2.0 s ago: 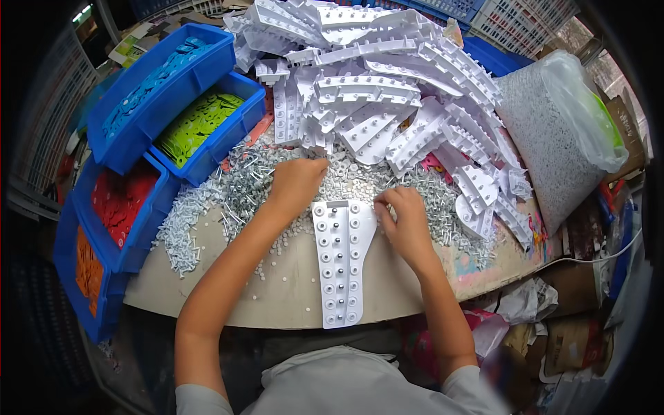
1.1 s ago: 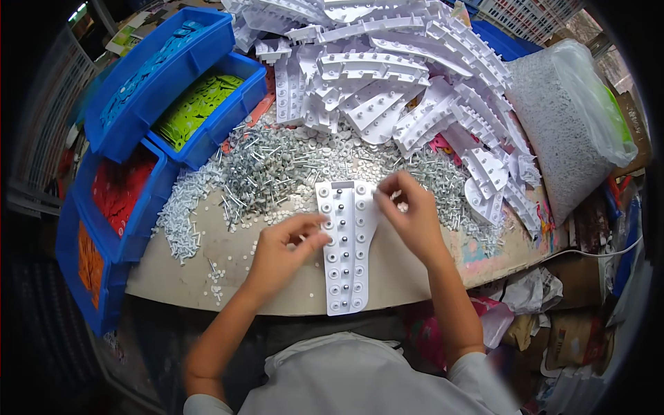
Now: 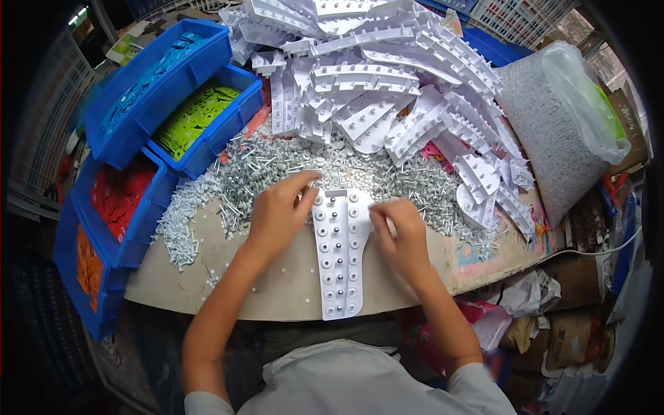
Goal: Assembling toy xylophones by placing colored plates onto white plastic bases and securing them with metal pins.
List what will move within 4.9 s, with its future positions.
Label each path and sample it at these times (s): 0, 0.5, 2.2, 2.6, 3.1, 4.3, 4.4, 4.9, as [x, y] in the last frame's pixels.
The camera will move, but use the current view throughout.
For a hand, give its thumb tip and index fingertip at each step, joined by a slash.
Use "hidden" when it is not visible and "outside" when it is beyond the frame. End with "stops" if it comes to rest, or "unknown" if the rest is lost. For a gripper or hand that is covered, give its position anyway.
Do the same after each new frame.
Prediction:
left hand: [314, 191]/[314, 187] [325, 159]/[317, 163] [311, 188]/[310, 181] [319, 162]/[318, 160] [316, 273]/[316, 264] [309, 318]/[304, 307] [231, 311]/[226, 303] [83, 270]/[82, 267]
right hand: [374, 218]/[375, 210] [339, 163]/[340, 159] [365, 208]/[367, 203] [342, 159]/[335, 156] [369, 258]/[366, 252] [307, 267]/[300, 266] [182, 227]/[168, 225] [140, 207]/[130, 193]

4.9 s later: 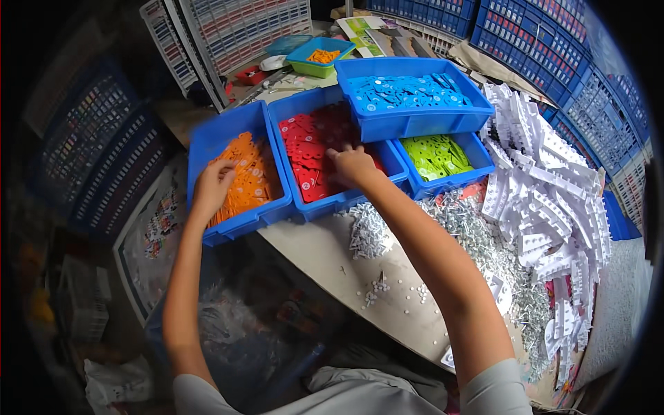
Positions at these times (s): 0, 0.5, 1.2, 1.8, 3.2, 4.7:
orange xylophone plate: hidden hidden [444, 269] [480, 281] [492, 278] hidden
red xylophone plate: hidden hidden [487, 331] [500, 319] [485, 292] [485, 293]
left hand: [231, 168]/[230, 164] [255, 164]/[245, 168] [430, 274]/[426, 274] [469, 277]/[464, 277] [478, 271]/[474, 268] [391, 108]/[389, 107]
right hand: [333, 173]/[329, 155] [346, 156]/[345, 146] [506, 320]/[493, 323] [505, 322]/[506, 303] [483, 288]/[496, 283] [433, 172]/[437, 162]

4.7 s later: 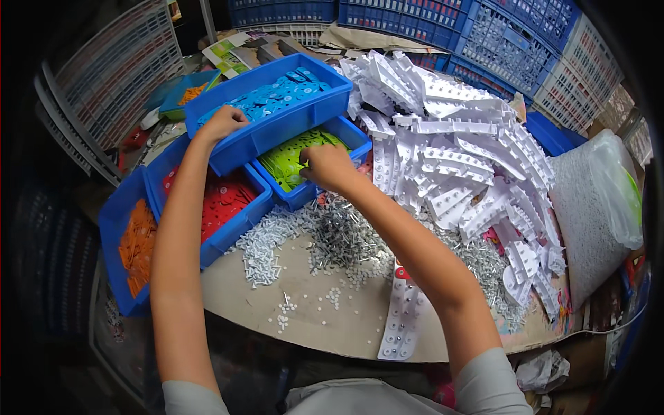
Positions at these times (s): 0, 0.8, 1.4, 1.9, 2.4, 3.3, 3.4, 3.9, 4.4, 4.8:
blue xylophone plate: hidden [218, 95] [206, 82] [407, 276] [414, 285] stops
green xylophone plate: hidden hidden [405, 233] [408, 299] [417, 298] stops
salmon xylophone plate: hidden hidden hidden hidden hidden hidden hidden hidden [400, 276] [402, 301]
left hand: [246, 127]/[245, 127] [218, 92]/[223, 95] [214, 82]/[207, 90] [385, 271]/[383, 269] [398, 286]/[394, 283] [347, 178]/[351, 173] [353, 176]/[354, 174] [351, 175]/[345, 174] [393, 276]/[396, 273] [399, 300]/[398, 299]
right hand: [303, 175]/[305, 162] [294, 172]/[297, 165] [413, 234]/[412, 228] [407, 300]/[409, 295] [410, 299]/[434, 271] [415, 297]/[429, 277] [430, 291]/[439, 277] [492, 246]/[489, 239] [488, 235]/[492, 234] [492, 229]/[494, 226]

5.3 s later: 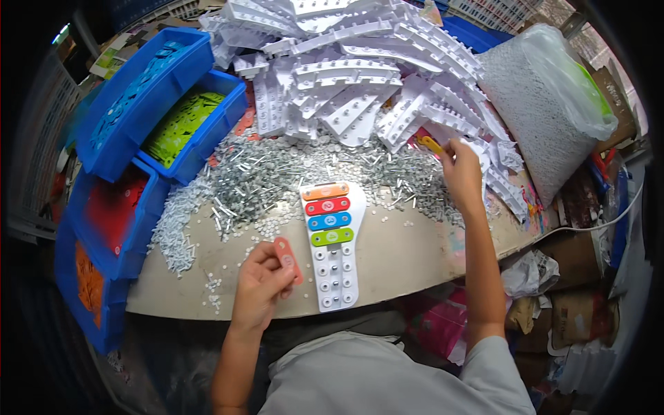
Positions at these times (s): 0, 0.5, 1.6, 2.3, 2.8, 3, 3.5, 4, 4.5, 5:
salmon xylophone plate: [287, 260] [305, 265] [334, 251] stops
yellow xylophone plate: [433, 146] [378, 254] [364, 256] [338, 265] stops
pink xylophone plate: hidden hidden hidden hidden hidden hidden [434, 143] [394, 203] [340, 294] [309, 288]
left hand: [290, 269]/[285, 250] [287, 254]/[287, 258] [322, 253]/[309, 251] [320, 271]/[296, 249] [289, 269]/[287, 264] [288, 268]/[288, 265] [285, 271]/[285, 266] [322, 272]/[322, 263] [341, 296]/[340, 286] [287, 285]/[304, 282]
right hand: [445, 152]/[451, 151] [386, 260]/[388, 248] [381, 258]/[379, 254] [352, 265]/[358, 261] [415, 136]/[416, 133] [403, 140]/[409, 138] [435, 147]/[437, 144] [397, 203]/[396, 204] [361, 295]/[355, 290] [357, 301]/[358, 289]

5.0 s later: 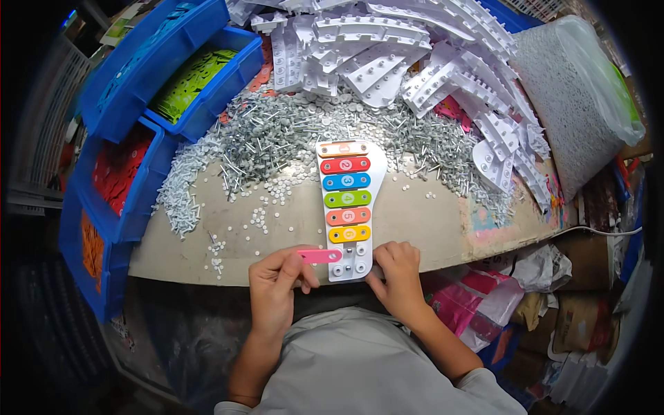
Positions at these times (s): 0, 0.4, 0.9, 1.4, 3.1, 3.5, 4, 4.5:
pink xylophone plate: [319, 256] [327, 264] [349, 255] stops
purple xylophone plate: hidden hidden hidden hidden [387, 258] [354, 269] stops
left hand: [294, 251]/[313, 249] [318, 273]/[319, 267] [333, 254]/[329, 258] [337, 247]/[323, 245] [335, 266]/[320, 249] [340, 266]/[326, 249] [297, 244]/[285, 232] [188, 213]/[183, 215]
right hand: [369, 274]/[371, 261] [413, 241]/[416, 236] [373, 254]/[375, 246] [369, 254]/[372, 244] [425, 245]/[427, 238] [369, 271]/[370, 263] [382, 253]/[390, 255] [450, 220]/[451, 221]

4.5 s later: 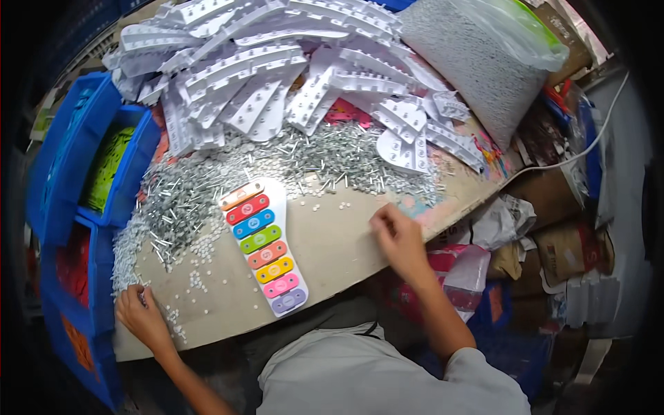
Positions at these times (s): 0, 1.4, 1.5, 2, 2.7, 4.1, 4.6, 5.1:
left hand: [145, 289]/[141, 292] [229, 195]/[235, 195] [232, 194]/[236, 194] [248, 193]/[242, 207] [137, 239]/[129, 235] [236, 222]/[241, 221] [240, 218]/[244, 218] [256, 216]/[245, 220]
right hand: [378, 221]/[381, 222] [269, 175]/[270, 179] [266, 174]/[269, 177] [272, 187]/[290, 191] [343, 217]/[342, 214] [282, 205]/[283, 199] [283, 204]/[284, 200] [282, 203]/[296, 186]

